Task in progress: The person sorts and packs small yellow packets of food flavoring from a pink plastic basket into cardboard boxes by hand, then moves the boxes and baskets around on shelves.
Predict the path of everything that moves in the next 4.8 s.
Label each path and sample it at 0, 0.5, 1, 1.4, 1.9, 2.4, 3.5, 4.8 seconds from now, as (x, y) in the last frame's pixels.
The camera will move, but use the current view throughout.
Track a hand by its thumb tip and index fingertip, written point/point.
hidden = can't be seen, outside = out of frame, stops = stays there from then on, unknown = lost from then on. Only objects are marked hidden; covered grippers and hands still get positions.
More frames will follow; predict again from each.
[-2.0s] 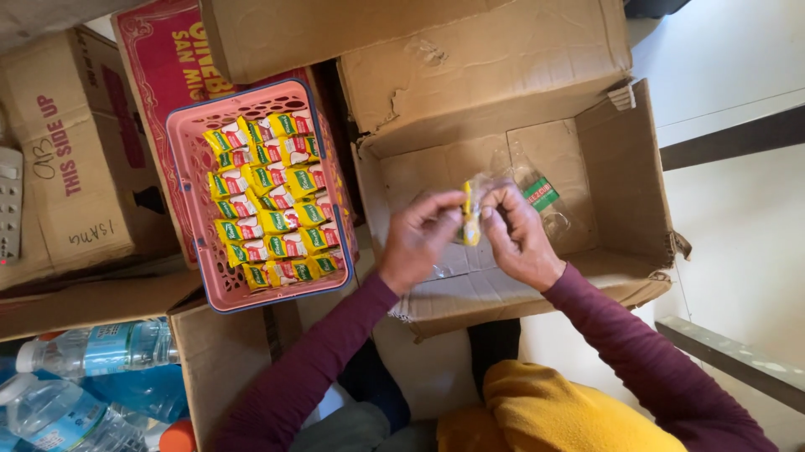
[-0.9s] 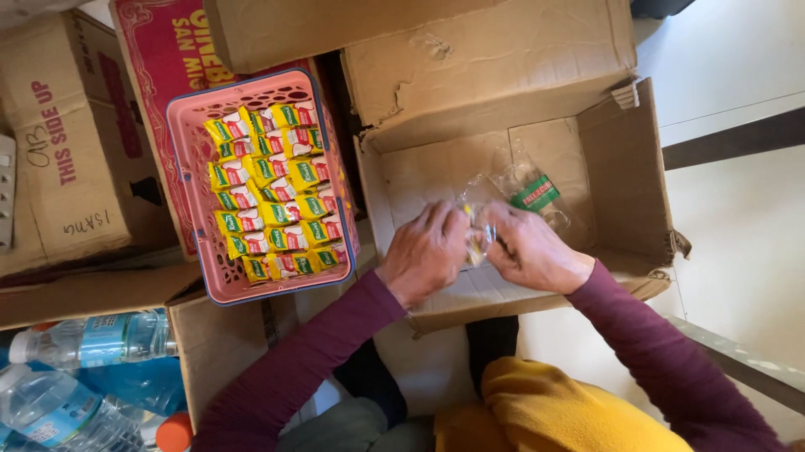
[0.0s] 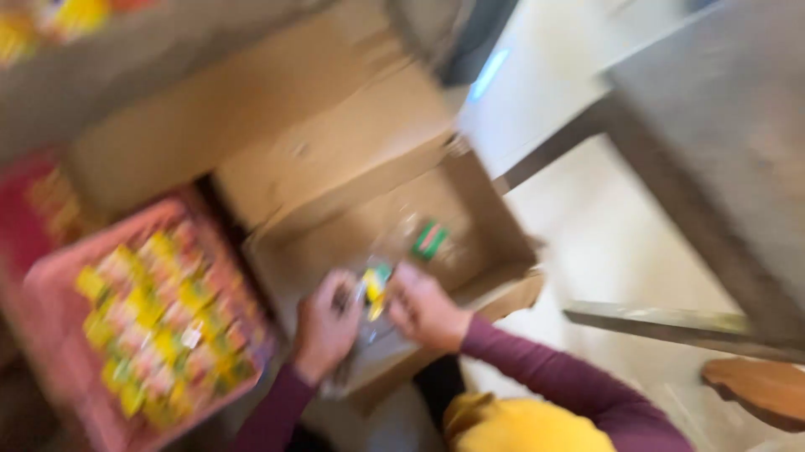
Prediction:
open brown cardboard box: (390, 257) (390, 257) (390, 257) (390, 257) (390, 257) (390, 257) (390, 257) (431, 327)
clear plastic bag of yellow packets: (374, 289) (386, 313) (382, 309) (375, 307) (387, 310) (399, 309) (317, 302) outside
empty clear wrapper with green label: (429, 239) (429, 239) (429, 239) (429, 239) (429, 239) (429, 239) (415, 234) (516, 283)
worn dark wooden chair: (723, 176) (723, 176) outside outside outside outside (699, 232) (699, 232)
left hand: (358, 296)/(355, 284) (371, 299)/(370, 287) (363, 305)/(366, 295) (360, 304)/(362, 295) (374, 314)/(381, 297) (386, 312)/(390, 302) (288, 306)/(294, 304) outside
right hand: (392, 301)/(397, 295) (536, 186)/(534, 169) (688, 189)/(681, 170) (779, 242)/(776, 207) outside outside (422, 256)/(417, 206) (488, 328)/(485, 287)

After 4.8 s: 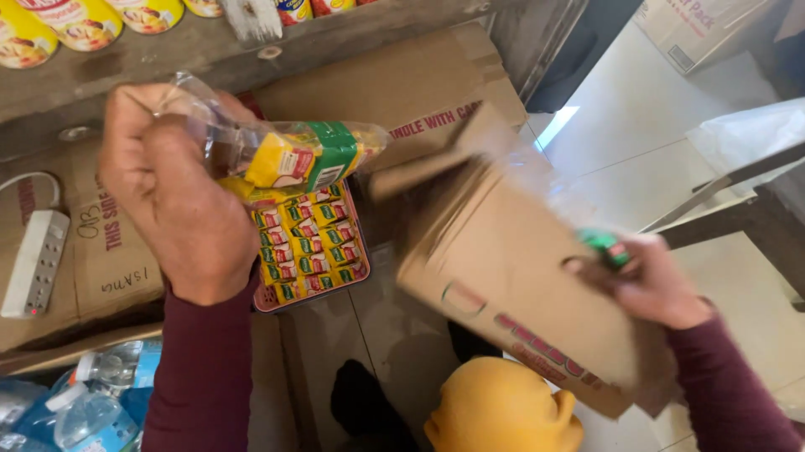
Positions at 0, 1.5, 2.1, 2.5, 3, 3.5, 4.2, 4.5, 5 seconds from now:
open brown cardboard box: (522, 270) (509, 87) (478, 94) (483, 88) (471, 95) (448, 80) (453, 87) (448, 91) (447, 91)
clear plastic bag of yellow packets: (296, 153) (389, 345) (453, 326) (416, 364) stops
empty clear wrapper with green label: (601, 246) (468, 161) (450, 125) (500, 129) (644, 120) (620, 18) (578, 127) (521, 158) (509, 142)
left hand: (175, 117)/(199, 130) (402, 282)/(390, 294) (452, 311)/(444, 300) (379, 154)/(362, 100) (379, 168)/(355, 142) (369, 130)/(342, 112) (368, 153)/(347, 90) (385, 169)/(382, 104) (373, 138)/(368, 95)
right hand: (574, 274)/(575, 244) (505, 189)/(485, 150) (462, 152)/(465, 120) (505, 149)/(528, 112) (613, 124)/(613, 121) (573, 73)/(584, 20) (545, 117)/(550, 123) (508, 146)/(496, 155) (499, 131)/(498, 138)

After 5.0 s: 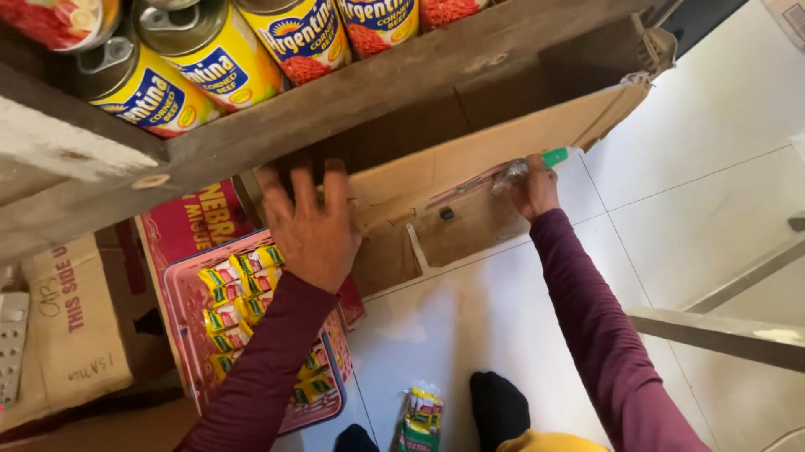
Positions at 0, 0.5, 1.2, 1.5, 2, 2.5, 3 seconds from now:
pink plastic basket of yellow packets: (255, 333) (255, 333) (252, 317) (256, 337) (409, 438) (468, 351) (409, 382)
open brown cardboard box: (453, 132) (491, 138) (420, 240) stops
empty clear wrapper with green label: (546, 161) (451, 237) (329, 308) (336, 315) (500, 434) (501, 407) (577, 336)
left hand: (347, 209)/(333, 163) (306, 266)/(252, 180) (173, 333)/(159, 330) (188, 365)/(177, 345) (355, 414)/(348, 389) (447, 311)/(457, 292) (394, 306)/(407, 278)
right hand: (533, 149)/(533, 153) (441, 260)/(428, 241) (307, 339)/(311, 314) (325, 357)/(316, 325) outside/(463, 449) (482, 415)/(479, 406) (568, 364)/(559, 342)

